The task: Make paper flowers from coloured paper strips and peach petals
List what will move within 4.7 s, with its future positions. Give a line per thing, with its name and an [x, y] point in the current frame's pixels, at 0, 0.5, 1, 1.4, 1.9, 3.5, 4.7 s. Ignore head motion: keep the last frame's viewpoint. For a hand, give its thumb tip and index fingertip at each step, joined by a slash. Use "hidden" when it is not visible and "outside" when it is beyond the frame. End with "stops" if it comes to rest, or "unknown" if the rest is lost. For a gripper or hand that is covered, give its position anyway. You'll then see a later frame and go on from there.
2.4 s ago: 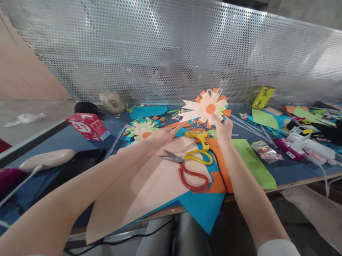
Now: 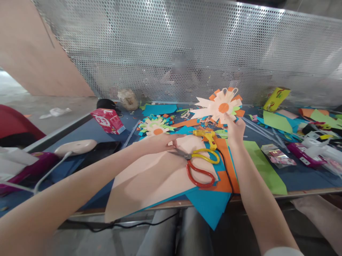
peach and orange paper flower with ribbon tails: [223, 107] [223, 108] [223, 108] [223, 108] [222, 108] [224, 109] [184, 143]
left hand: [175, 147]/[185, 137] [175, 149]/[186, 136] [176, 140]/[181, 125] [183, 134]/[183, 119] [180, 135]/[179, 120] unknown
right hand: [225, 113]/[224, 117] [225, 113]/[224, 117] [225, 112]/[225, 116] [225, 113]/[225, 117] [224, 113]/[225, 118] [226, 114]/[225, 118] [193, 134]/[193, 129]

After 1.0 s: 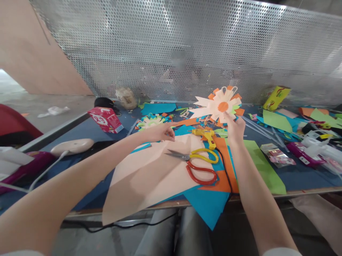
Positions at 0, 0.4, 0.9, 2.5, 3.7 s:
peach and orange paper flower with ribbon tails: [222, 107] [222, 107] [221, 107] [223, 108] [183, 142]
left hand: [175, 140]/[180, 125] [182, 133]/[183, 118] [179, 134]/[178, 120] unknown
right hand: [224, 112]/[224, 115] [225, 112]/[224, 117] [224, 113]/[225, 117] [226, 113]/[225, 117] [192, 133]/[192, 129]

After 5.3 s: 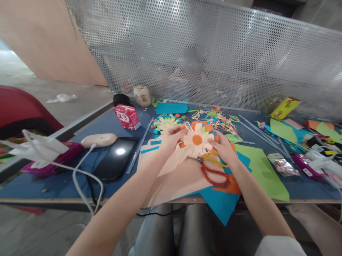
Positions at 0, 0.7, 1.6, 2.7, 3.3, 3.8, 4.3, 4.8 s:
peach and orange paper flower with ribbon tails: [197, 140] [195, 135] [191, 148] stops
yellow hot glue gun: hidden hidden [216, 138] [225, 123] [228, 121] [216, 128] [211, 131] [211, 131]
blue paper strip: [156, 143] [156, 143] [156, 143] hidden hidden [182, 138] [184, 145] [184, 145]
left hand: [189, 130]/[186, 129] [185, 129]/[182, 128] [158, 145]/[157, 140] [163, 146]/[165, 145] [162, 135]/[164, 135] [185, 134]/[181, 133] [186, 136]/[185, 137] [186, 137]/[186, 138]
right hand: [207, 139]/[207, 132] [205, 140]/[207, 135] [219, 146]/[220, 145] [222, 130]/[225, 130] [223, 132]/[228, 128] [211, 137]/[214, 136] stops

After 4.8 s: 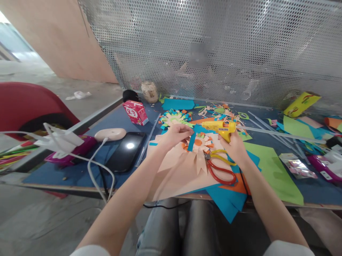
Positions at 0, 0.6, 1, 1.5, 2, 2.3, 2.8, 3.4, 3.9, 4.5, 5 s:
peach and orange paper flower with ribbon tails: [199, 144] [199, 144] [199, 144] [199, 144] [199, 144] [198, 143] [196, 144] [194, 143] [199, 139] [208, 137] [209, 131]
yellow hot glue gun: [220, 127] [221, 127] [222, 127] [233, 130] [230, 135] [230, 135] [230, 135] [230, 135] [230, 135] hidden hidden
blue paper strip: [192, 141] [190, 140] [190, 140] [183, 130] [180, 124] [176, 123] [174, 120] [173, 119] [165, 115] [177, 115] [178, 120]
left hand: [194, 133]/[193, 134] [193, 132]/[192, 132] [194, 132]/[192, 131] [188, 127]/[186, 125] [184, 126]/[185, 122] [182, 124]/[183, 121] [182, 121]/[181, 119] [181, 120]/[180, 118] [176, 114]/[172, 113] [189, 120]/[183, 122] [185, 120]/[184, 123]
right hand: [219, 135]/[220, 131] [220, 135]/[221, 130] [219, 135]/[221, 130] [230, 132]/[233, 137] [208, 137]/[211, 139] [207, 137]/[210, 139] [206, 138]/[208, 138] [202, 136]/[205, 130] [209, 132]/[213, 123] [219, 130]/[225, 123] [221, 126]/[224, 128]

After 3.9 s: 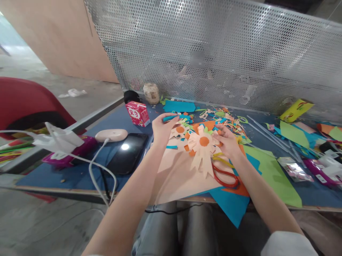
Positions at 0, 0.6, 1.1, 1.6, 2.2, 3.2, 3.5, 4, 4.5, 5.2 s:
peach and orange paper flower with ribbon tails: [204, 142] [213, 140] [213, 134] [216, 132] [220, 133] [219, 132] [216, 131] stops
blue paper strip: [170, 118] [182, 119] [181, 123] [184, 125] [185, 127] [189, 132] [187, 128] [190, 130] [188, 129] [188, 130]
left hand: [181, 117]/[176, 116] [194, 123]/[187, 125] [189, 123]/[188, 126] [191, 127]/[187, 127] [199, 125]/[196, 127] [200, 132]/[202, 131] [197, 126]/[202, 131] [201, 128]/[201, 130] [206, 134]/[202, 131] [204, 134]/[202, 132]
right hand: [213, 136]/[216, 127] [223, 134]/[228, 126] [224, 129]/[226, 132] [221, 134]/[225, 132] [223, 138]/[232, 138] [223, 138]/[230, 137] [221, 135]/[228, 134] [219, 134]/[225, 129] stops

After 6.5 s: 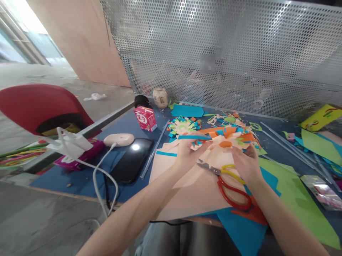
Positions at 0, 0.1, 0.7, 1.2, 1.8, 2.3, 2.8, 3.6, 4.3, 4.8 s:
peach and orange paper flower with ribbon tails: [226, 144] [231, 153] [232, 159] [221, 147] [219, 145] [219, 144] [218, 144] [227, 154] [234, 179] [217, 135]
blue paper strip: [193, 137] [198, 170] [200, 177] [190, 137] [190, 131] [191, 131] [190, 131] [213, 178] [246, 231] [244, 155]
left hand: [208, 142]/[209, 141] [212, 158]/[217, 157] [214, 161]/[219, 158] [211, 145]/[208, 141] [211, 140]/[205, 140] [211, 141]/[205, 136] [210, 142]/[205, 137] [221, 153]/[222, 155] [220, 179]/[224, 173] [211, 143]/[210, 142]
right hand: [231, 148]/[239, 141] [239, 149]/[245, 144] [244, 149]/[244, 146] [227, 149]/[233, 140] [226, 148]/[230, 138] [226, 147]/[231, 139] [226, 147]/[231, 141] [236, 150]/[239, 143] [236, 158]/[225, 147] [229, 175]/[224, 166]

